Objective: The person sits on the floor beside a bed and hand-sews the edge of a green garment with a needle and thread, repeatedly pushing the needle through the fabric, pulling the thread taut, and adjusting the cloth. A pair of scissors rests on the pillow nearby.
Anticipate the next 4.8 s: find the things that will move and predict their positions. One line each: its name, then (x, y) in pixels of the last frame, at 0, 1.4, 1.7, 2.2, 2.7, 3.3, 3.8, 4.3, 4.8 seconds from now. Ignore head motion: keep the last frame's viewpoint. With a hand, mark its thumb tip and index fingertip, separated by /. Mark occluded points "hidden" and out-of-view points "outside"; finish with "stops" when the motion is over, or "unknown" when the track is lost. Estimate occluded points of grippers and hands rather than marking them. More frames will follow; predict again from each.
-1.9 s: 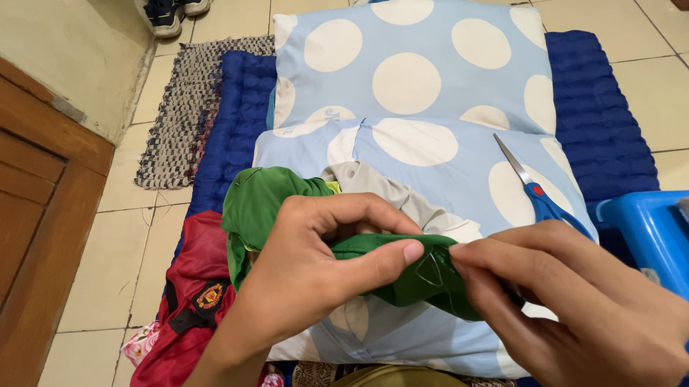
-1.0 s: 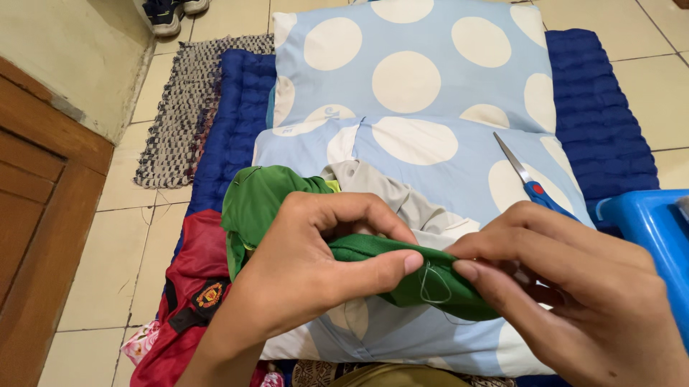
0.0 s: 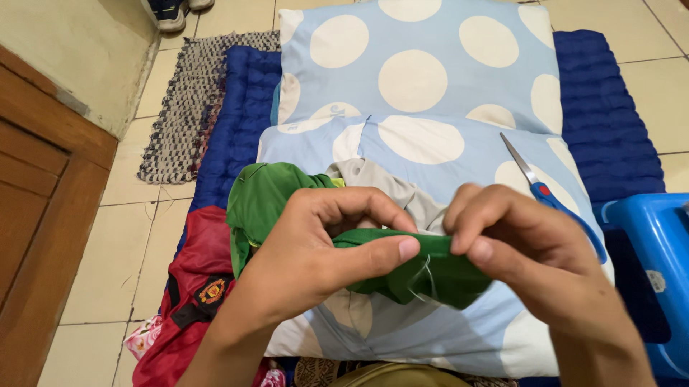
sewing needle with thread: (444, 254) (451, 266) (445, 257) (439, 251) (438, 243) (458, 258) (451, 253) (458, 256) (466, 270)
left hand: (409, 248)/(411, 240) (419, 269)/(421, 259) (415, 266)/(413, 255) (416, 258)/(415, 247) (414, 251)/(409, 239) (426, 266)/(429, 254) (424, 257)/(423, 241) (428, 258)/(426, 242) (434, 270)/(431, 254)
right hand: (472, 248)/(459, 248) (480, 284)/(474, 260) (474, 278)/(467, 254) (468, 272)/(461, 242) (465, 257)/(459, 226) (482, 258)/(475, 248) (482, 264)/(473, 241) (484, 258)/(474, 248) (484, 273)/(484, 262)

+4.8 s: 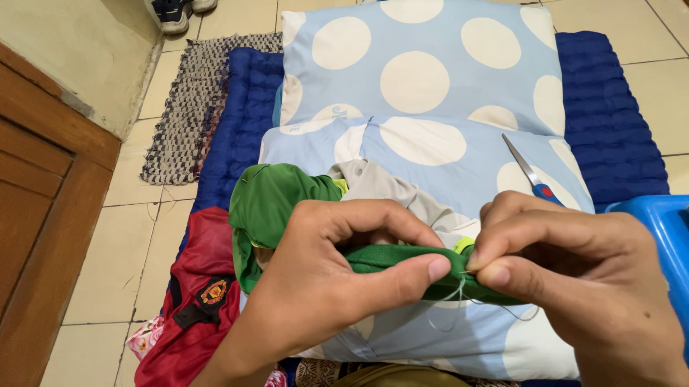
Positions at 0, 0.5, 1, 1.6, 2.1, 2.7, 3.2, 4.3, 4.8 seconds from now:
green and grey garment: (364, 241) (364, 243) (362, 243) (354, 234) stops
sewing needle with thread: (467, 271) (466, 275) (462, 273) (449, 240) (425, 237) (419, 230) (409, 240) (449, 276) (418, 253)
left hand: (436, 271)/(432, 254) (437, 278)/(436, 260) (437, 278)/(432, 262) (439, 256)/(429, 236) (395, 238)/(388, 229) (411, 236)/(399, 223) (400, 253)/(403, 244) (404, 238)/(400, 238) (367, 216)/(365, 215)
right hand: (485, 274)/(485, 263) (485, 270)/(478, 273) (476, 268)/(464, 271) (465, 244)/(465, 221) (450, 236)/(457, 199) (422, 243)/(431, 230) (422, 258)/(415, 244) (448, 282)/(453, 295) (432, 259)/(430, 253)

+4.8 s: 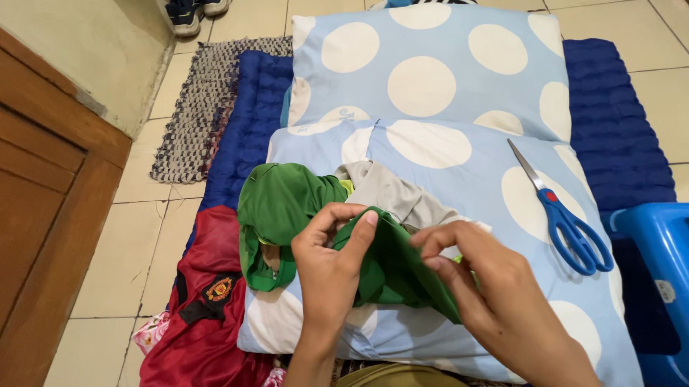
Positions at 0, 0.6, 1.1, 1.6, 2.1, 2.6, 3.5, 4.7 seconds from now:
sewing needle with thread: (422, 254) (472, 234) (530, 220) (577, 201) (443, 213) (449, 226) (482, 246) (450, 257)
left hand: (372, 216)/(371, 216) (400, 222)/(399, 224) (406, 228)/(397, 226) (406, 231)/(397, 228) (392, 231)/(397, 230) (387, 240)/(393, 238) (413, 262)/(408, 251) (422, 253)/(424, 245)
right hand: (436, 260)/(434, 254) (487, 235)/(486, 230) (556, 220)/(551, 223) (600, 214)/(607, 202) (460, 210)/(460, 208) (454, 228)/(458, 231) (488, 249)/(492, 241) (464, 267)/(472, 249)

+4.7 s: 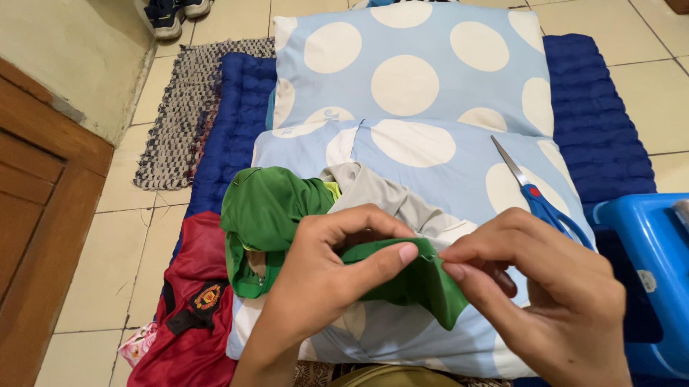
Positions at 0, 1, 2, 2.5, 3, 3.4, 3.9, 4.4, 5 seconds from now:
sewing needle with thread: (436, 257) (440, 250) (451, 247) (463, 258) (447, 259) (443, 262) (431, 274) (443, 288) (442, 288)
left hand: (408, 254)/(410, 246) (425, 263)/(420, 240) (398, 261)/(422, 254) (398, 275)/(405, 264) (414, 276)/(417, 259) (416, 277)/(417, 261) (408, 279)/(406, 273) (413, 290)/(410, 276) (414, 289)/(412, 278)
right hand: (450, 267)/(457, 248) (456, 257)/(445, 205) (470, 263)/(458, 246) (466, 264)/(466, 259) (454, 266)/(454, 256) (453, 269)/(448, 258) (444, 283)/(430, 266) (455, 294)/(447, 284) (454, 295)/(449, 286)

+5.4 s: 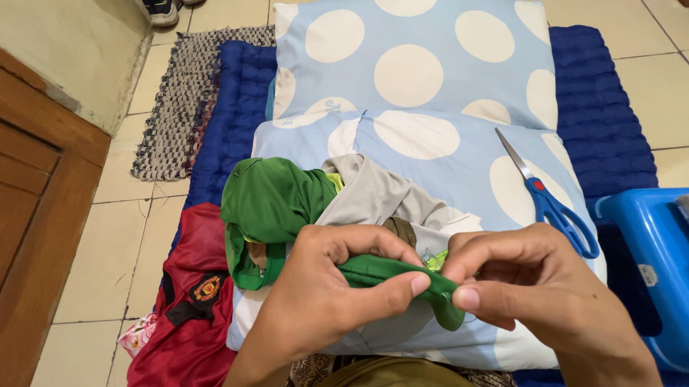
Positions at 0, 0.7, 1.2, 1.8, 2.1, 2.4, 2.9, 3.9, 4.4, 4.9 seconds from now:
sewing needle with thread: (451, 290) (453, 292) (452, 282) (445, 268) (438, 255) (434, 258) (433, 260) (515, 241) (501, 209) (569, 206)
left hand: (419, 288)/(415, 274) (428, 303)/(423, 283) (434, 294)/(425, 282) (427, 282)/(421, 269) (426, 270)/(415, 258) (425, 260)/(407, 250) (403, 251)/(393, 249) (385, 240)/(378, 241) (392, 242)/(381, 242) (388, 229)/(384, 230)
right hand: (462, 294)/(452, 290) (465, 293)/(456, 288) (459, 282)/(455, 270) (451, 266)/(460, 257) (449, 259)/(452, 247) (447, 268)/(446, 244) (436, 263)/(443, 258) (534, 235)/(528, 234) (525, 206)/(519, 197) (586, 199)/(575, 188)

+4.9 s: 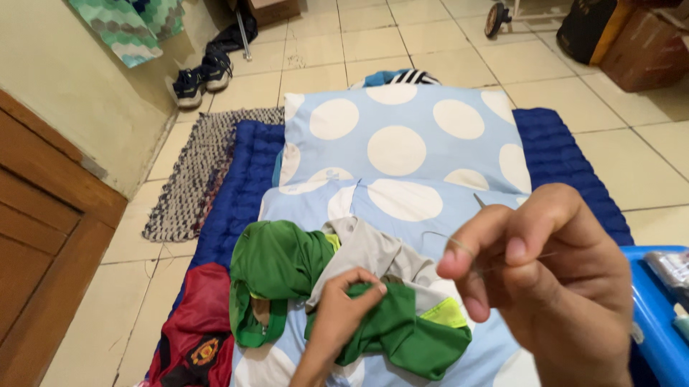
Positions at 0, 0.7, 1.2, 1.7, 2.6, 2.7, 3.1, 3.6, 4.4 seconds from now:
sewing needle with thread: (519, 261) (403, 283) (426, 288) (414, 314) (433, 298) (440, 287) (414, 297) (446, 298) (418, 327)
left hand: (384, 287)/(381, 288) (366, 296)/(370, 295) (378, 306)/(381, 301) (389, 312)/(392, 310) (343, 292)/(348, 293) (357, 301)/(361, 300) (380, 319)/(378, 314) (378, 313)/(381, 308) (396, 324)/(399, 314)
right hand: (529, 255)/(522, 247) (411, 284)/(413, 283) (436, 296)/(436, 290) (416, 307)/(422, 303) (433, 300)/(435, 298) (446, 290)/(449, 283) (426, 301)/(424, 296) (452, 304)/(457, 288) (432, 332)/(435, 305)

